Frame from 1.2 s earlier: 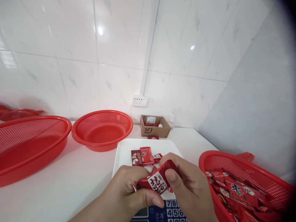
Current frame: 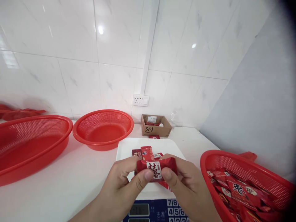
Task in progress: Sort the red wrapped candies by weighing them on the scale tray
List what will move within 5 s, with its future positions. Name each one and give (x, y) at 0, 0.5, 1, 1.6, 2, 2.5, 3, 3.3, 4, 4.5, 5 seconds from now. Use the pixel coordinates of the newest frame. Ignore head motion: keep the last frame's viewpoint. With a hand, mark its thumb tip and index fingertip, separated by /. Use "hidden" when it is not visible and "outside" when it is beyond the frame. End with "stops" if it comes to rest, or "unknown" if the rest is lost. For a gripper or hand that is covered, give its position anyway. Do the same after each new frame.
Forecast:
dark red candy with white character label: (155, 169) (143, 155) (116, 133) (116, 141) (116, 141) (116, 141) (116, 141) (116, 141) hidden hidden hidden
dark red packet with nut picture: (136, 154) (136, 154) (136, 154) (146, 160) (146, 156) (133, 129) hidden hidden hidden hidden hidden
bright red square candy packet: (147, 154) (147, 154) (147, 154) (147, 154) (147, 154) (147, 154) (147, 154) (159, 156) (142, 135) hidden hidden
red candy with round white logo: hidden (143, 175) (143, 175) (143, 175) (143, 175) (143, 175) (143, 175) (143, 175) (143, 175) (147, 172) (166, 163)
red jujube packet with black character: hidden (163, 177) (163, 177) (163, 177) (163, 177) (163, 177) (163, 177) (160, 178) (163, 163) (166, 160) (175, 149)
left hand: (153, 169)/(155, 182) (144, 155)/(144, 152) (114, 134)/(115, 132) (156, 171)/(154, 150) (155, 160)/(151, 148) (134, 128)/(129, 128) (149, 150)/(148, 142) (149, 161)/(151, 148) (130, 137)/(136, 132) (154, 174)/(149, 165) (160, 161)/(161, 158)
right hand: (159, 167)/(155, 175) (156, 158)/(154, 166) (175, 158)/(172, 162) (190, 154)/(185, 160) (195, 154)/(190, 160) (186, 148)/(178, 151) (164, 186)/(149, 160) (165, 180)/(147, 162) (168, 164)/(154, 150) (170, 161)/(158, 146) (176, 148)/(168, 135)

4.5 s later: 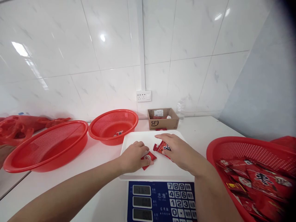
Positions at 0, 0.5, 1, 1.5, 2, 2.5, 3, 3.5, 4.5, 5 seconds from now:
red candy with round white logo: (148, 160) (165, 151) (162, 152) (125, 125) hidden hidden hidden hidden hidden hidden
red jujube packet with black character: (165, 149) (170, 138) (171, 138) (170, 138) (163, 148) (153, 145) (142, 133) (119, 133) stops
left hand: (153, 161)/(150, 154) (158, 150)/(159, 147) (157, 153)/(162, 152) (124, 127)/(128, 124) (156, 138)/(160, 141) (152, 137)/(153, 140) (142, 128)/(142, 132) (117, 132)/(117, 128) unknown
right hand: (165, 149)/(155, 136) (168, 136)/(162, 125) (169, 134)/(163, 122) (168, 135)/(163, 122) (159, 145)/(149, 133) (156, 140)/(164, 151) (156, 138)/(154, 139) (159, 140)/(154, 136) unknown

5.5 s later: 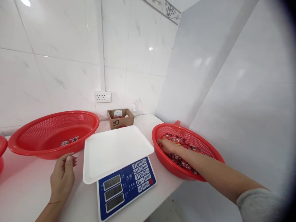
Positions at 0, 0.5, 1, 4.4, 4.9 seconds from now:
red and yellow candy: hidden hidden (163, 123) (110, 155) (108, 156)
red candy with round white logo: hidden hidden hidden (164, 142) (125, 140)
left hand: (71, 157)/(74, 155) (69, 156)/(73, 156) (64, 147)/(69, 144) (108, 159)/(115, 157) (109, 158)/(113, 157)
right hand: (162, 146)/(159, 144) (158, 145)/(156, 145) (159, 126)/(158, 124) (165, 141)/(163, 142) (130, 138)/(127, 136)

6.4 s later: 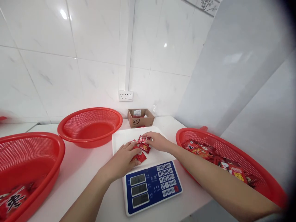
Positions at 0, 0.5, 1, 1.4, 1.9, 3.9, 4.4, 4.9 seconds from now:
red candy with round white logo: (141, 157) (141, 157) (146, 154) (148, 154) (150, 155) stops
left hand: (139, 161)/(143, 152) (131, 158)/(135, 153) (132, 157)/(134, 152) (132, 153)/(134, 152) (138, 157)/(139, 147) (128, 139)/(129, 135) (129, 141)/(130, 138) (130, 142)/(131, 138)
right hand: (146, 140)/(141, 137) (147, 158)/(139, 152) (145, 160)/(137, 149) (157, 156)/(144, 152) (151, 150)/(144, 146) unknown

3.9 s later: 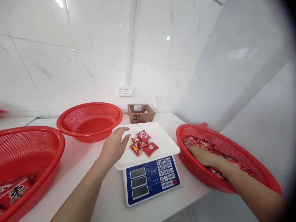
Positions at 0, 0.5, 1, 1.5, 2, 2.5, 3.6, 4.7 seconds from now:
red and yellow candy: (136, 149) (136, 149) (136, 149) (136, 149) (136, 149) (136, 149) (140, 150) (107, 125)
long orange-red candy stick: hidden hidden hidden (158, 145) (120, 124) (122, 125) (217, 121) (215, 117)
left hand: (128, 134)/(129, 130) (130, 136)/(130, 132) (130, 137)/(131, 133) (152, 153)/(152, 141) (122, 125)/(123, 127) (123, 126)/(125, 127) (144, 152)/(144, 149) (151, 137)/(145, 128)

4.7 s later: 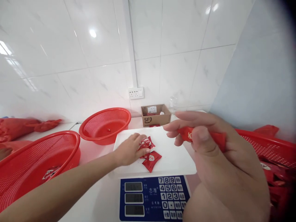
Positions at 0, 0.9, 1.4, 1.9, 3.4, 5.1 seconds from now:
red candy with round white logo: (152, 160) (152, 160) (152, 160) (155, 148) hidden hidden
long orange-red candy stick: (202, 138) (207, 143) (204, 143) (202, 144) (135, 145) (123, 147)
left hand: (147, 147)/(146, 135) (121, 125)/(122, 125) (141, 138)/(141, 131) (156, 152)/(158, 146) (133, 145)/(137, 149) (103, 152)/(112, 144)
right hand: (194, 128)/(177, 118) (201, 131)/(180, 120) (196, 132)/(178, 122) (192, 135)/(175, 123) (136, 136)/(125, 129) (118, 150)/(121, 151)

